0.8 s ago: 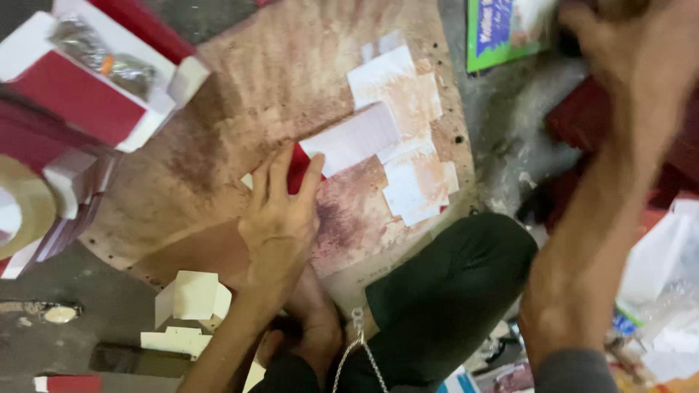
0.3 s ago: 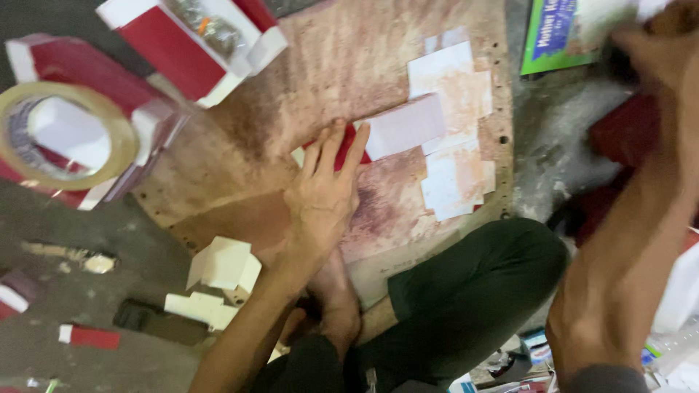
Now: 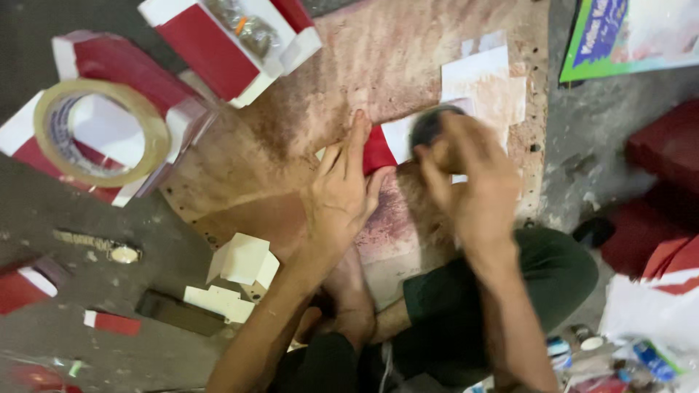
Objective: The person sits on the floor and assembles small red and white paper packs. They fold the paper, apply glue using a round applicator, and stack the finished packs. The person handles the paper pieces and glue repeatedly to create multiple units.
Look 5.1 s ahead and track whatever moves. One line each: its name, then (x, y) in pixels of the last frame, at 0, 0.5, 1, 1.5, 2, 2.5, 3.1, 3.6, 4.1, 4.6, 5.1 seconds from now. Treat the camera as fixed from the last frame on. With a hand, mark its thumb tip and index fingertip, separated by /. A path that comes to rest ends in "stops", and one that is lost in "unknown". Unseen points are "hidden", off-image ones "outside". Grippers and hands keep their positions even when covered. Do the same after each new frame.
round black glue applicator with wooden handle: (438, 136) (423, 135) (506, 161) (424, 109) (484, 101) (416, 140) (447, 148) (484, 131) (415, 98) (427, 147) (541, 85)
left hand: (389, 171)/(358, 116) (388, 171)/(361, 120) (391, 164)/(365, 117) (391, 163)/(361, 116) (384, 166)/(361, 122) (379, 160)/(355, 115) (377, 164)/(350, 120) (369, 162)/(395, 140) (379, 166)/(404, 140) (382, 162)/(355, 117) (381, 165)/(372, 144)
right hand: (440, 168)/(464, 124) (410, 169)/(434, 130) (480, 158)/(505, 128) (417, 152)/(447, 108) (476, 145)/(486, 103) (404, 159)/(429, 117) (429, 168)/(446, 129) (463, 144)/(514, 112) (413, 113)/(437, 76) (418, 160)/(446, 126) (523, 100)/(559, 72)

